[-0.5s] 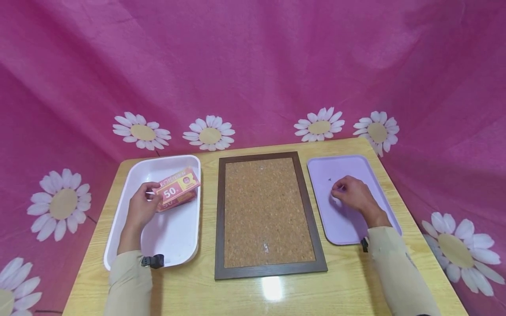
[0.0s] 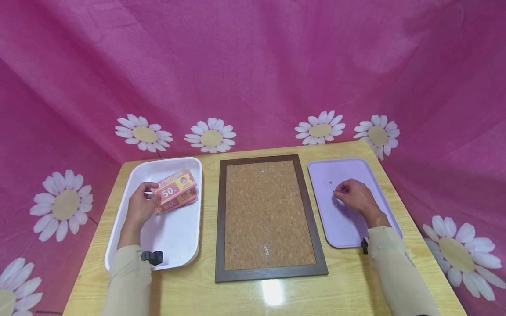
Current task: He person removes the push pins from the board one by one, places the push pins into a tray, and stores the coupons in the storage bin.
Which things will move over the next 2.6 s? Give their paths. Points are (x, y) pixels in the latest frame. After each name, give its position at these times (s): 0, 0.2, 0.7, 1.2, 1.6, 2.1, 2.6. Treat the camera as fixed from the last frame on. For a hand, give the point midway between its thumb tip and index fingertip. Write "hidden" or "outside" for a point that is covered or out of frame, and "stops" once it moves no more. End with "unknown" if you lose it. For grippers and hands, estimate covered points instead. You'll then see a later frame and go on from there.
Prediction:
pink and yellow 50 coupon: (174, 187) (175, 189) (175, 194) (177, 196) stops
left hand: (166, 189) (167, 191) (168, 196) stops

